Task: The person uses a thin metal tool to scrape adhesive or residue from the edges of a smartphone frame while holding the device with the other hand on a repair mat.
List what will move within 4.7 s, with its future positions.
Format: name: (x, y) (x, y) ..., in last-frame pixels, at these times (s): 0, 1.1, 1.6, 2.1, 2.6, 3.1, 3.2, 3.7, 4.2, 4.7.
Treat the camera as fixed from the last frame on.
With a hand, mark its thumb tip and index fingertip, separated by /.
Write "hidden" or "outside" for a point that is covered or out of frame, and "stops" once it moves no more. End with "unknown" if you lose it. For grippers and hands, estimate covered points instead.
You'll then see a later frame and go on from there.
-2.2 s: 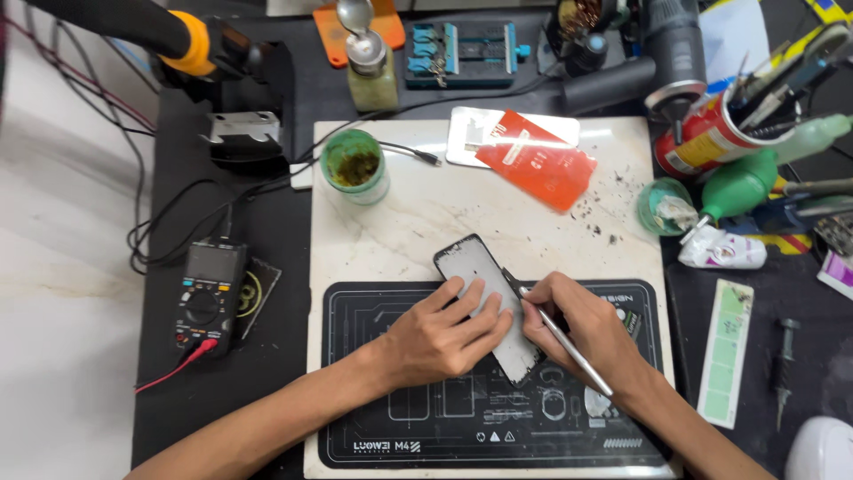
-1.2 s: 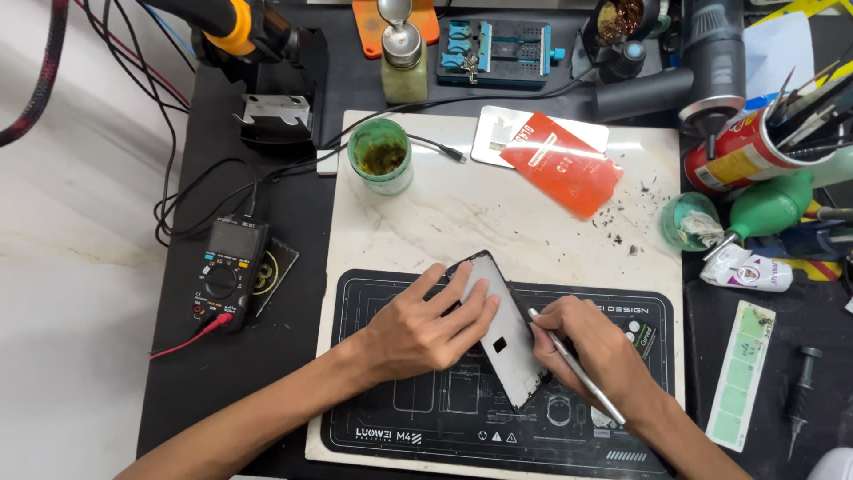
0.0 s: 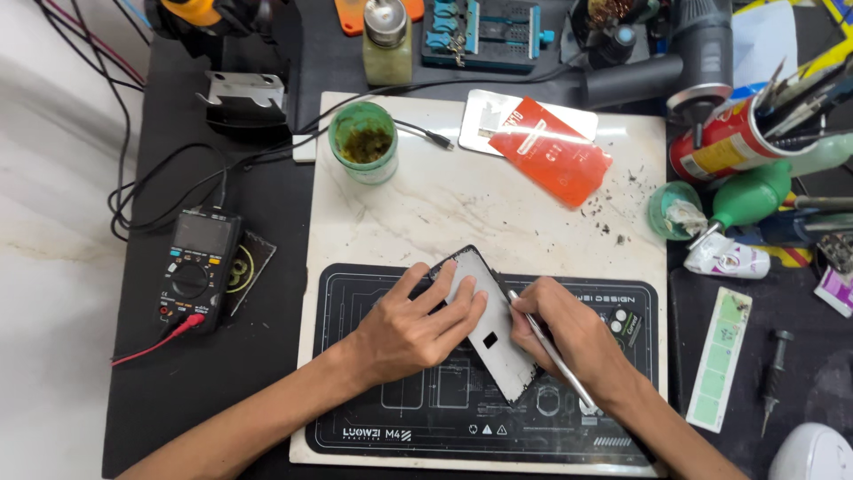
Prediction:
thin silver craft knife: (549, 348) (547, 342) (547, 353) (547, 353) (545, 352) (552, 352) (558, 350) (566, 357) (550, 357) (554, 359)

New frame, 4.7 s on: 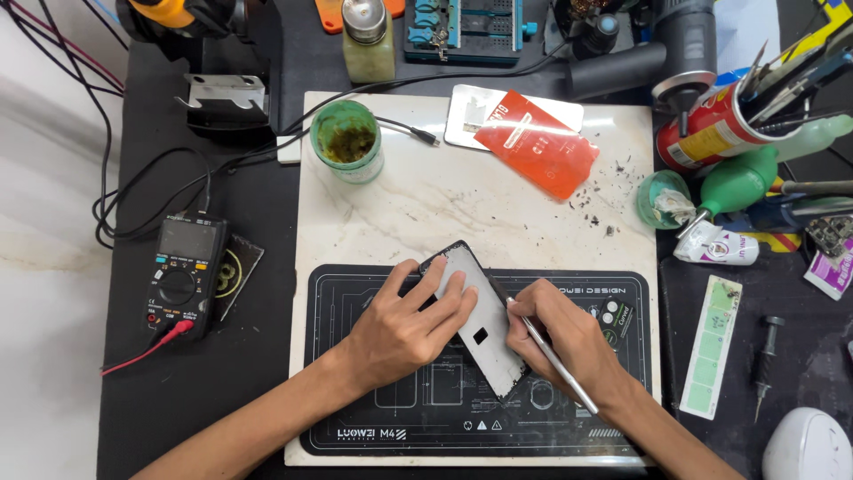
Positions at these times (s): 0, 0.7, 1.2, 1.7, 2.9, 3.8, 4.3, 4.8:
black smartphone frame with gray plate: (477, 320) (477, 319) (478, 320) (488, 339) stops
left hand: (452, 312)/(468, 289) (450, 311)/(468, 288) (456, 313)/(471, 292) (465, 331)/(483, 310) stops
right hand: (509, 324)/(519, 307) (509, 318)/(517, 301) (506, 317)/(514, 301) (512, 327)/(521, 309) (522, 314)/(530, 300) (515, 340)/(525, 327) (508, 339)/(520, 324) (506, 337)/(518, 325)

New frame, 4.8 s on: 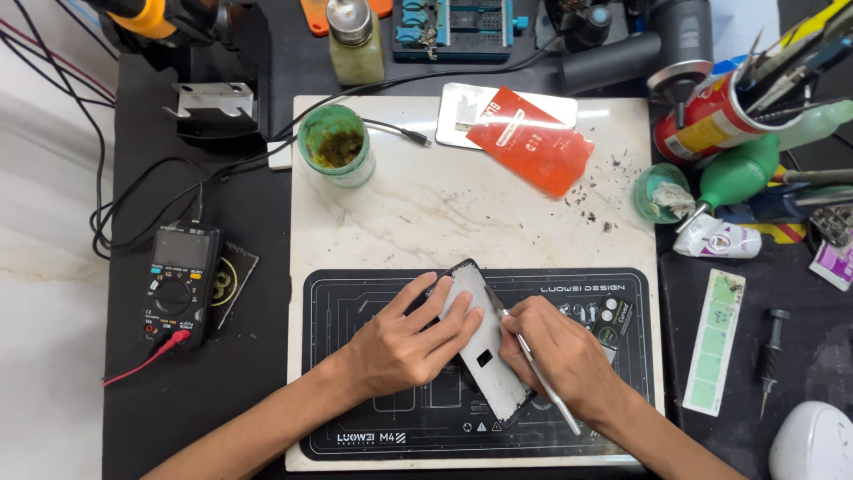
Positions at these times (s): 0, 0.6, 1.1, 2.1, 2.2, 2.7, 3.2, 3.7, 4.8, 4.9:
thin silver craft knife: (533, 361) (532, 362) (532, 355) (536, 363) (530, 357) (534, 362) (538, 346) (554, 360) (546, 356) (542, 353)

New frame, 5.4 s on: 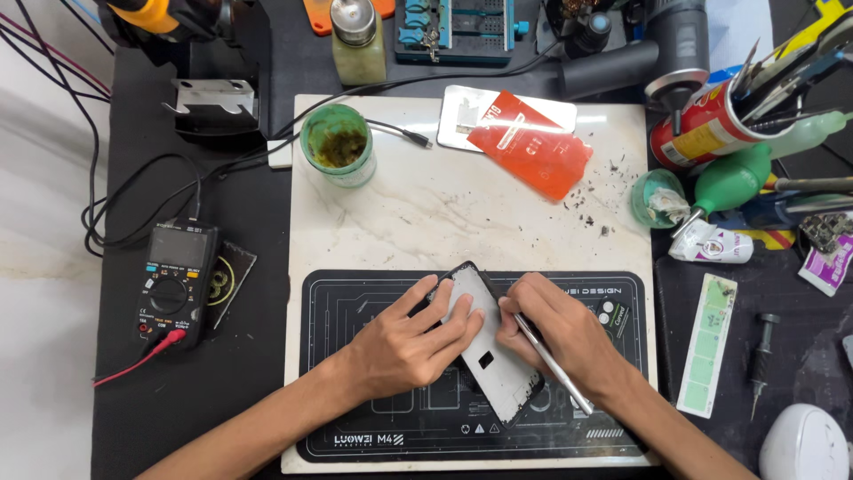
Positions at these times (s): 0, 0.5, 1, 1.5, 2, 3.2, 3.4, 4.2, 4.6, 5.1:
black smartphone frame with gray plate: (486, 343) (484, 343) (485, 344) (486, 345) (486, 344) (491, 356) (492, 364) (502, 376) (514, 349) (526, 344)
thin silver craft knife: (541, 348) (538, 344) (532, 355) (531, 354) (527, 346) (543, 350) (548, 311) (564, 317) (598, 289) (573, 348)
left hand: (460, 337)/(477, 313) (454, 336)/(473, 313) (458, 337)/(477, 315) (459, 338)/(478, 316) (458, 335)/(477, 313) (460, 342)/(481, 323) (465, 354)/(483, 331) (483, 343)/(503, 328) (486, 323)/(511, 304) (490, 334)/(514, 309)
right hand: (498, 323)/(511, 309) (498, 316)/(509, 305) (501, 331)/(507, 314) (498, 330)/(507, 311) (494, 320)/(503, 303) (507, 323)/(513, 307) (512, 295)/(508, 272) (534, 297)/(539, 283) (558, 261)/(570, 258) (539, 327)/(547, 313)

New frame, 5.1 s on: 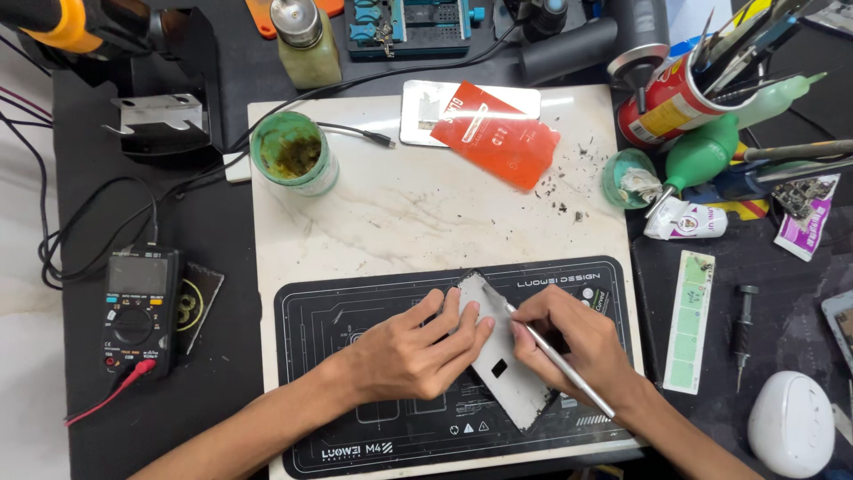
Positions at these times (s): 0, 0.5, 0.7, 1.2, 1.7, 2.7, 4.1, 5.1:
black smartphone frame with gray plate: (501, 352) (505, 353) (505, 353) (504, 353) (501, 356) (499, 356) (488, 359) (447, 342)
left hand: (465, 344)/(487, 317) (465, 343)/(491, 319) (465, 342)/(491, 319) (460, 341)/(486, 317) (462, 344)/(486, 320) (467, 344)/(483, 319) (458, 343)/(476, 322) (418, 312)/(459, 313)
right hand: (515, 332)/(521, 317) (509, 331)/(520, 320) (508, 330)/(519, 319) (502, 323)/(513, 309) (509, 324)/(518, 312) (511, 324)/(520, 307) (504, 327)/(512, 309) (504, 319)/(507, 300)

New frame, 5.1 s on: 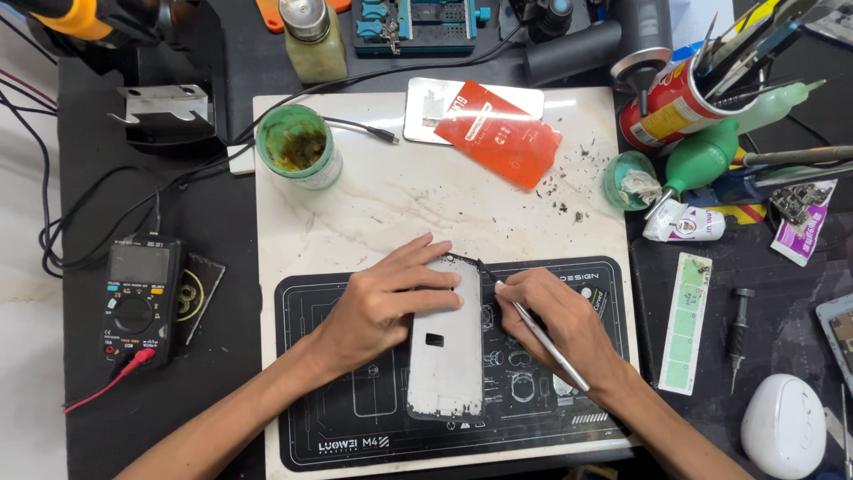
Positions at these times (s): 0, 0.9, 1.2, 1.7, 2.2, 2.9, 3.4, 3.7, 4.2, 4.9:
black smartphone frame with gray plate: (446, 336) (475, 351) (466, 347) (467, 355) (464, 343) (422, 328) (434, 340) (441, 346) (439, 347) (411, 319)
thin silver craft knife: (540, 335) (529, 343) (533, 337) (553, 310) (595, 297) (567, 354) (539, 372) (532, 367) (532, 369) (526, 365)
left hand: (418, 306)/(459, 307) (451, 326)/(469, 309) (435, 315)/(464, 306) (451, 326)/(466, 312) (472, 341)/(469, 271) (465, 356)/(419, 273) (472, 366)/(434, 312) (477, 372)/(437, 322) (475, 375)/(436, 320) (450, 353)/(410, 277)
right hand: (504, 313)/(507, 294) (494, 320)/(502, 301) (497, 316)/(504, 296) (517, 285)/(511, 271) (535, 266)/(528, 280) (528, 308)/(528, 289) (501, 336)/(513, 325) (496, 337)/(507, 322) (497, 336)/(506, 324) (488, 344)/(500, 323)

